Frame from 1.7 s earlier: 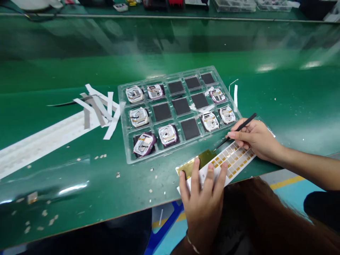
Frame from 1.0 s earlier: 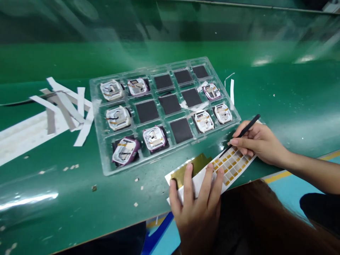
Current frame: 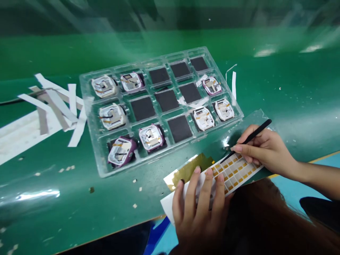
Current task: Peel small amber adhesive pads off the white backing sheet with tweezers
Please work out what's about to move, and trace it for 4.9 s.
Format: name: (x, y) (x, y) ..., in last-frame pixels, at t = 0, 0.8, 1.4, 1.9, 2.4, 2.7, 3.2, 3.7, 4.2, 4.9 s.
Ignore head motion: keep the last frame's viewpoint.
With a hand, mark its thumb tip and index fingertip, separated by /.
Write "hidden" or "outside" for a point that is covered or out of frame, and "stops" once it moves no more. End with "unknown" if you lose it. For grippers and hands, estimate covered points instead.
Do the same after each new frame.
black tweezers: (246, 142) (246, 140) (246, 140) (252, 134) (236, 135) (236, 135) (250, 138) stops
left hand: (226, 191)/(222, 180) (224, 193)/(222, 180) (226, 193)/(222, 180) (222, 191)/(223, 180) (228, 193)/(224, 180) (227, 211)/(221, 181) (233, 190)/(231, 174) (228, 188)/(231, 173) (225, 188)/(231, 174) (227, 184)/(230, 173)
right hand: (233, 148)/(241, 146) (232, 146)/(241, 144) (232, 146)/(240, 144) (242, 138)/(250, 135) (224, 144)/(234, 137) (224, 143)/(232, 137) (241, 142)/(251, 137) (239, 144)/(249, 141) stops

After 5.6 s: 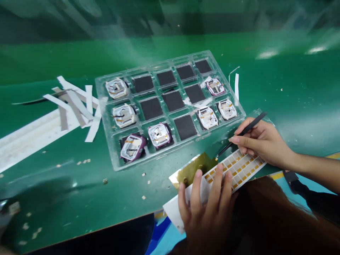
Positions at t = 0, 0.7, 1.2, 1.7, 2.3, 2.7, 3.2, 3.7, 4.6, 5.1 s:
black tweezers: (242, 134) (237, 136) (248, 136) (245, 136) (246, 136) (245, 137) (253, 120) (268, 130) (239, 138) (238, 140)
white backing sheet with amber pads: (218, 178) (216, 179) (219, 178) (218, 179) (218, 178) (218, 179) (240, 167) (263, 155) (221, 178) (221, 179)
right hand: (231, 141)/(238, 136) (224, 145)/(233, 138) (239, 143)/(248, 137) (234, 145)/(245, 137) (234, 145)/(244, 137) (234, 144)/(245, 137) (237, 130)/(242, 129) (256, 147)/(248, 135) (229, 148)/(235, 139) (228, 149)/(235, 139)

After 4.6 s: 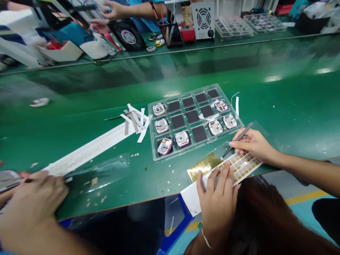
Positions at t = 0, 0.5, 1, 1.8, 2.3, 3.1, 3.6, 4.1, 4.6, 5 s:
black tweezers: (237, 140) (236, 141) (240, 136) (249, 138) (247, 138) (248, 138) (249, 137) (249, 138) (248, 137) (247, 137)
right hand: (229, 147)/(235, 142) (228, 147)/(235, 142) (235, 137)/(241, 137) (241, 140)/(246, 141) (239, 141)/(245, 141) (240, 142)/(246, 141) (241, 140)/(247, 141) (240, 142)/(247, 142) stops

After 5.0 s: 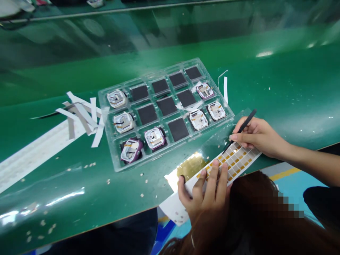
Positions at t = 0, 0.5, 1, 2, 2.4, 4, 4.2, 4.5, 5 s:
black tweezers: (239, 132) (239, 131) (249, 123) (225, 137) (238, 142) (233, 144) (235, 140) (232, 133) (230, 148)
left hand: (230, 181)/(225, 166) (231, 180)/(224, 166) (230, 180)/(225, 167) (226, 193)/(222, 176) (228, 191)/(228, 176) unknown
right hand: (228, 138)/(237, 135) (228, 139)/(237, 135) (238, 128)/(246, 125) (216, 143)/(225, 138) (228, 148)/(237, 144) (221, 156)/(231, 148) (226, 146)/(235, 141) (222, 141)/(233, 135) (219, 160)/(229, 149)

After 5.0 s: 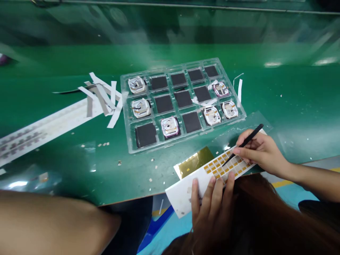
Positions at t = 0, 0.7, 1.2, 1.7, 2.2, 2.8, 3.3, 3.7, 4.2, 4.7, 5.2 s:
black tweezers: (243, 145) (247, 145) (246, 147) (246, 147) (250, 141) (240, 136) (239, 137) (241, 135) (243, 143) (240, 143) (240, 141)
left hand: (234, 194)/(232, 178) (235, 194)/(232, 176) (233, 193)/(233, 178) (231, 193)/(232, 178) (227, 193)/(232, 177) (222, 196)/(227, 181) (223, 193)/(229, 180) (227, 189)/(227, 178) (229, 192)/(225, 176) stops
right hand: (232, 154)/(240, 146) (235, 154)/(246, 149) (233, 155)/(243, 150) (233, 155)/(242, 150) (240, 145)/(248, 142) (231, 143)/(240, 138) (229, 142)/(238, 139) (233, 139)/(243, 136) (233, 148)/(243, 146) (230, 149)/(239, 146) (229, 149)/(239, 145)

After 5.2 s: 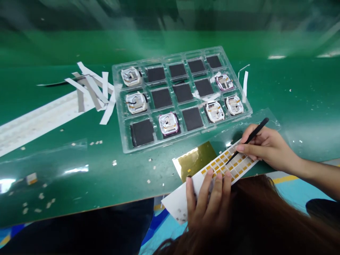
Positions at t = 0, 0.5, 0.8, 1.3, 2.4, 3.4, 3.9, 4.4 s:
black tweezers: (247, 141) (247, 141) (248, 141) (247, 141) (249, 137) (258, 137) (254, 147) (253, 146)
white backing sheet with amber pads: (215, 173) (215, 172) (215, 173) (216, 173) (220, 178) stops
left hand: (231, 193)/(228, 177) (231, 193)/(228, 176) (231, 193)/(229, 176) (232, 192)/(227, 176) (221, 196)/(225, 180) (226, 192)/(233, 178) stops
right hand: (235, 149)/(245, 145) (235, 149)/(244, 145) (235, 149)/(245, 145) (236, 150)/(245, 144) (238, 143)/(248, 138) (243, 143)/(252, 139) (243, 156)/(252, 148) (242, 155)/(251, 147)

